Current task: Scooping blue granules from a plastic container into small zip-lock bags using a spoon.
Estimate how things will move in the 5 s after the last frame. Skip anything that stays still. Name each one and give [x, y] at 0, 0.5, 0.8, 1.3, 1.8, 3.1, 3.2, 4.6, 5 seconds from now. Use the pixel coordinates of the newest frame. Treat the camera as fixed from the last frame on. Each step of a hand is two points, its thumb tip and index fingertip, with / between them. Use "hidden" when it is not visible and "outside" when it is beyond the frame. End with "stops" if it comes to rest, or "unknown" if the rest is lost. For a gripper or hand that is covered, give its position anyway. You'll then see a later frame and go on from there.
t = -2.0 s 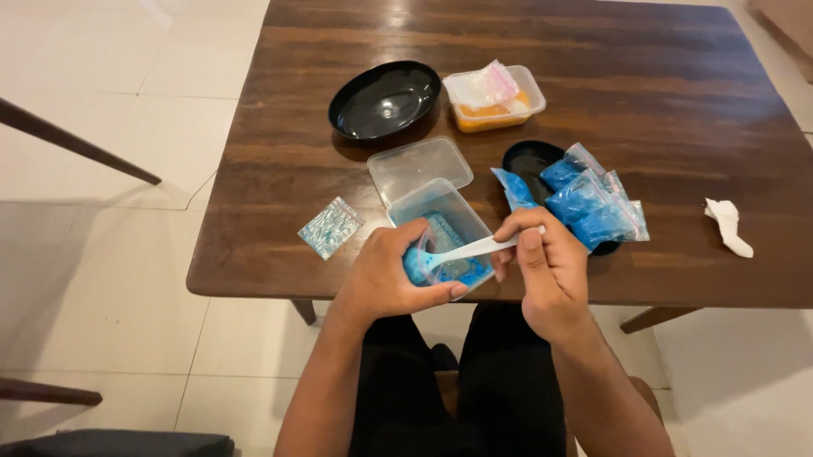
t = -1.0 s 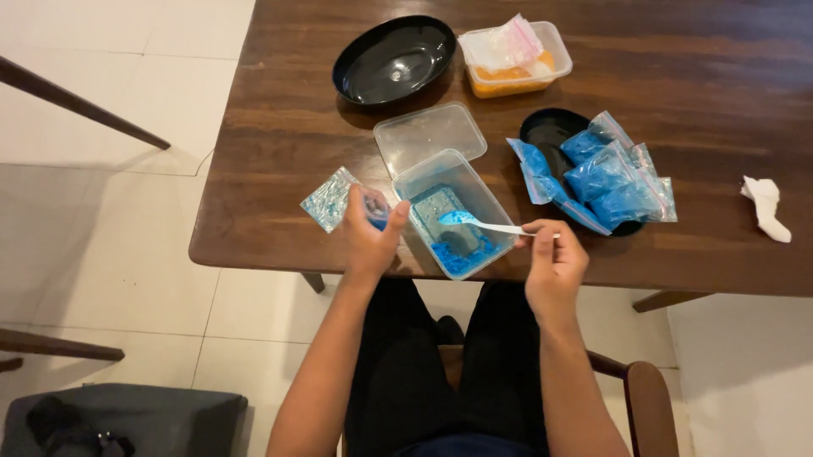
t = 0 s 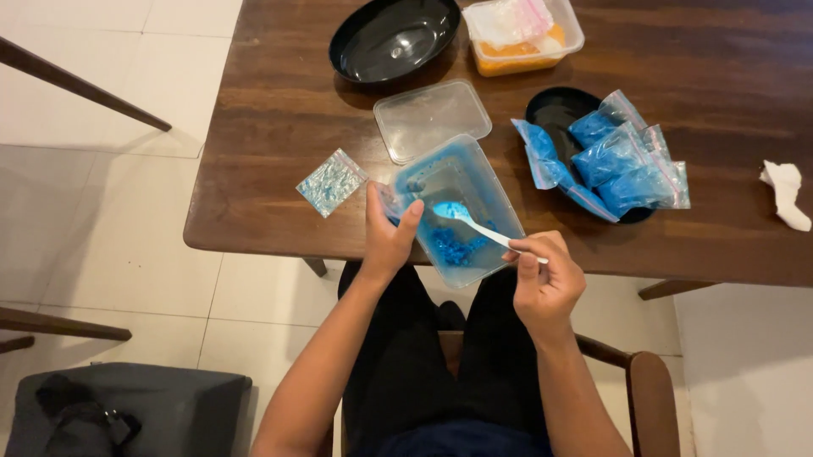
white plastic spoon: [488, 234] [484, 264] [502, 279] [517, 261] [513, 242] [496, 261] [488, 253] [493, 207] [495, 213]
clear plastic container of blue granules: [459, 211] [447, 205] [434, 199] [425, 200] [424, 212] [439, 207] [441, 206] [450, 194] [451, 196]
small zip-lock bag of blue granules: [393, 206] [386, 217] [387, 221] [385, 220] [385, 232] [387, 240] [386, 239] [391, 222] [358, 212]
left hand: [437, 182]/[391, 167] [428, 219]/[392, 207] [421, 227]/[388, 209] [421, 230]/[393, 201] [423, 246]/[394, 208] [434, 240]/[386, 226] [436, 241]/[388, 225] [434, 222]/[384, 221] [400, 222]/[355, 204]
right hand: [524, 252]/[506, 248] [513, 286]/[502, 278] [547, 282]/[535, 286] [566, 252]/[560, 259] [534, 246]/[533, 247] [553, 257]/[534, 261] [543, 248]/[523, 252] [548, 197]/[525, 201] [546, 199]/[524, 205]

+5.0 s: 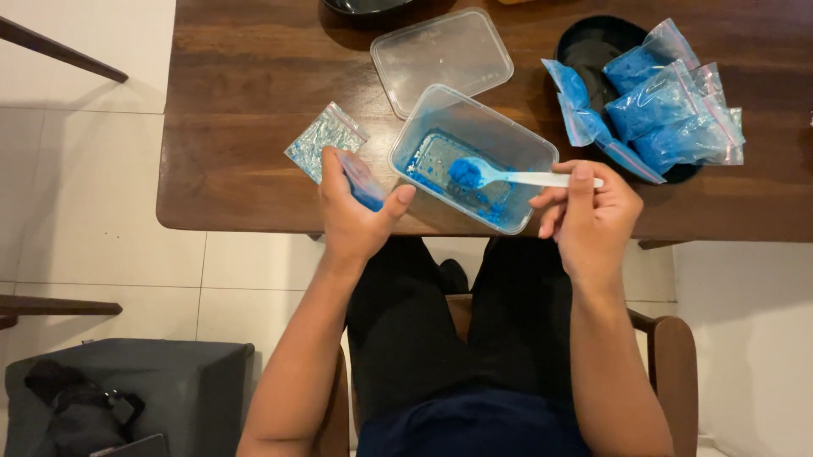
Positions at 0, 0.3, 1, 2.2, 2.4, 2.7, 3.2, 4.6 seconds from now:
white plastic spoon: [523, 178] [515, 185] [520, 184] [450, 248] [457, 238] [508, 208] [543, 186] [475, 183]
small zip-lock bag of blue granules: [362, 183] [369, 190] [405, 207] [410, 220] [409, 219] [402, 219] [325, 193] [352, 180]
left hand: [414, 194]/[357, 172] [415, 192]/[358, 179] [450, 225]/[403, 196] [453, 227]/[410, 212] [453, 232]/[417, 209] [450, 234]/[412, 203] [343, 185]/[342, 178] [383, 171]/[355, 168]
right hand: [586, 161]/[557, 167] [574, 161]/[543, 172] [611, 164]/[569, 177] [475, 280]/[452, 266] [512, 259]/[470, 262] [630, 203]/[571, 218] [592, 187]/[640, 160] [425, 328]/[427, 330]

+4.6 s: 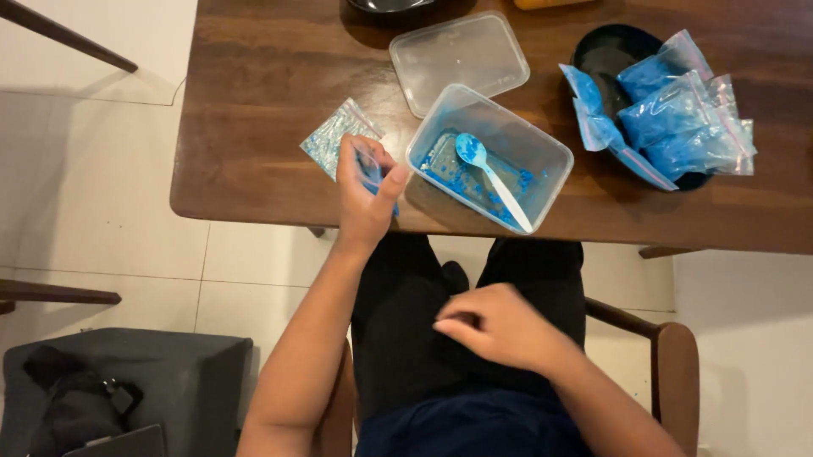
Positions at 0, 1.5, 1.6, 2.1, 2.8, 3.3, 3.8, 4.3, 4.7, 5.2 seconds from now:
white plastic spoon: [493, 179] [485, 196] [500, 214] [484, 178] [514, 181] [518, 200] [507, 227] [518, 259] [526, 250] [524, 243]
clear plastic container of blue granules: [489, 160] [485, 189] [487, 185] [484, 190] [485, 190] [487, 192] stops
small zip-lock bag of blue granules: [371, 171] [402, 178] [399, 176] [403, 181] [401, 179] [402, 182] [399, 184] [402, 186] stops
left hand: [403, 163]/[373, 160] [441, 185]/[406, 169] [431, 179]/[398, 167] [445, 193]/[406, 167] [444, 189]/[403, 163] [444, 190]/[402, 164] [443, 191]/[401, 168] [447, 199]/[403, 168] stops
right hand: [435, 322]/[437, 325] [527, 216]/[494, 205] [538, 229]/[510, 220] [516, 196]/[489, 181] [547, 201]/[521, 190] [554, 223]/[528, 211] [534, 238]/[520, 238] [534, 268]/[525, 264] [541, 258]/[535, 253] [545, 247]/[531, 245]

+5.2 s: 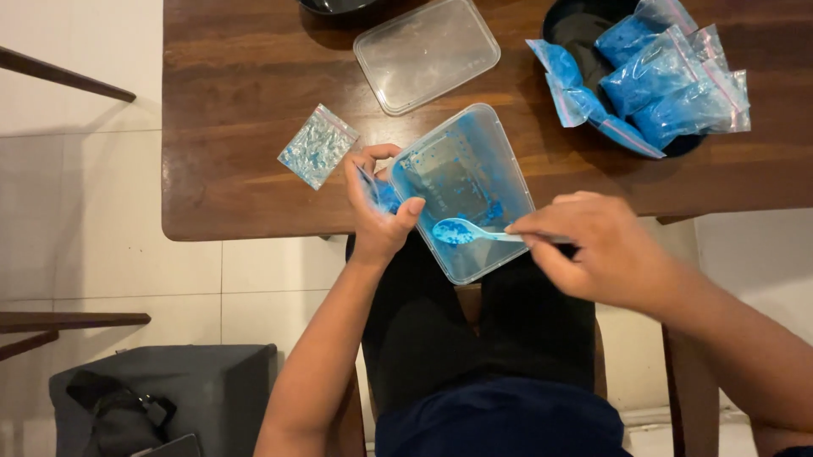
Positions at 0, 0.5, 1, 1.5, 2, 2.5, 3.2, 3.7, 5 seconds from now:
white plastic spoon: [503, 236] [508, 240] [537, 217] [525, 234] [520, 231] [516, 230] [517, 227] [507, 250] [470, 202]
small zip-lock bag of blue granules: [380, 192] [382, 193] [376, 191] [389, 217] [393, 220] [390, 218] [401, 224] [394, 222] [392, 217]
left hand: [426, 201]/[378, 175] [419, 201]/[381, 174] [413, 191]/[375, 173] [439, 219]/[388, 179] [442, 222]/[391, 181] [436, 220]/[393, 178] [453, 228]/[389, 212] [437, 217]/[383, 214] [451, 214]/[389, 200]
right hand: [526, 238]/[513, 236] [532, 242]/[517, 244] [566, 224]/[552, 219] [561, 253]/[537, 237] [551, 248]/[537, 243] [552, 249]/[525, 234] [536, 239]/[540, 242] [528, 252]/[512, 244] [483, 201]/[468, 192]

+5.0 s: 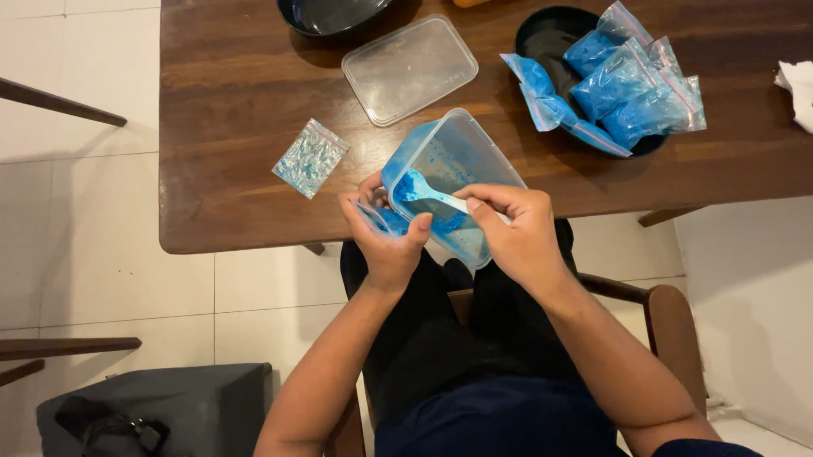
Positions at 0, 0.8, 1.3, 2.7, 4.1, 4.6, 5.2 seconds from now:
white plastic spoon: [455, 202] [454, 185] [470, 170] [425, 223] [500, 193] stops
small zip-lock bag of blue granules: [382, 220] [375, 201] [364, 189] [395, 209] [376, 207] [526, 295] [573, 365]
left hand: [438, 214]/[379, 204] [419, 190]/[373, 193] [405, 179]/[355, 173] [434, 212]/[388, 200] [350, 194]/[365, 192] [520, 283]/[520, 285] [581, 363]/[581, 376]
right hand: [467, 200]/[453, 192] [475, 181]/[462, 176] [493, 167]/[480, 160] [439, 221]/[423, 217] [539, 178]/[545, 156] [542, 298]/[539, 290] [618, 359]/[590, 353]

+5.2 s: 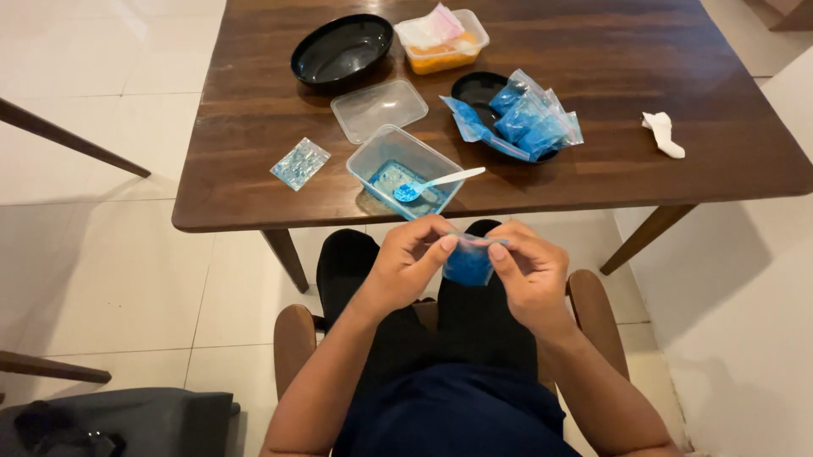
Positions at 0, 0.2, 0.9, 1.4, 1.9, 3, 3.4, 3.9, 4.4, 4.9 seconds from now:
white plastic spoon: [438, 182] [438, 182] [438, 182] [438, 182] [438, 182] [406, 170] stops
small zip-lock bag of blue granules: [469, 260] [467, 265] [474, 275] [528, 113] [499, 95] stops
clear plastic lid: [379, 110] [379, 110] [379, 110] [379, 110] [379, 110] [379, 110] [375, 111] [386, 109] [422, 92] [410, 165]
left hand: [459, 231]/[463, 247] [460, 239]/[467, 250] [482, 260]/[479, 267] [303, 187]/[299, 183] [324, 180]/[284, 155] [384, 192]/[355, 148] [387, 190]/[362, 152] [393, 199]/[354, 159] [380, 188]/[349, 147] [376, 192]/[363, 144]
right hand: [491, 241]/[476, 245] [480, 254]/[476, 253] [488, 261]/[484, 272] [549, 99]/[544, 107] [470, 132]/[472, 111] [426, 175]/[425, 165] [415, 131]/[391, 80] [412, 129]/[399, 93] [454, 104]/[451, 82] [445, 148]/[440, 147]

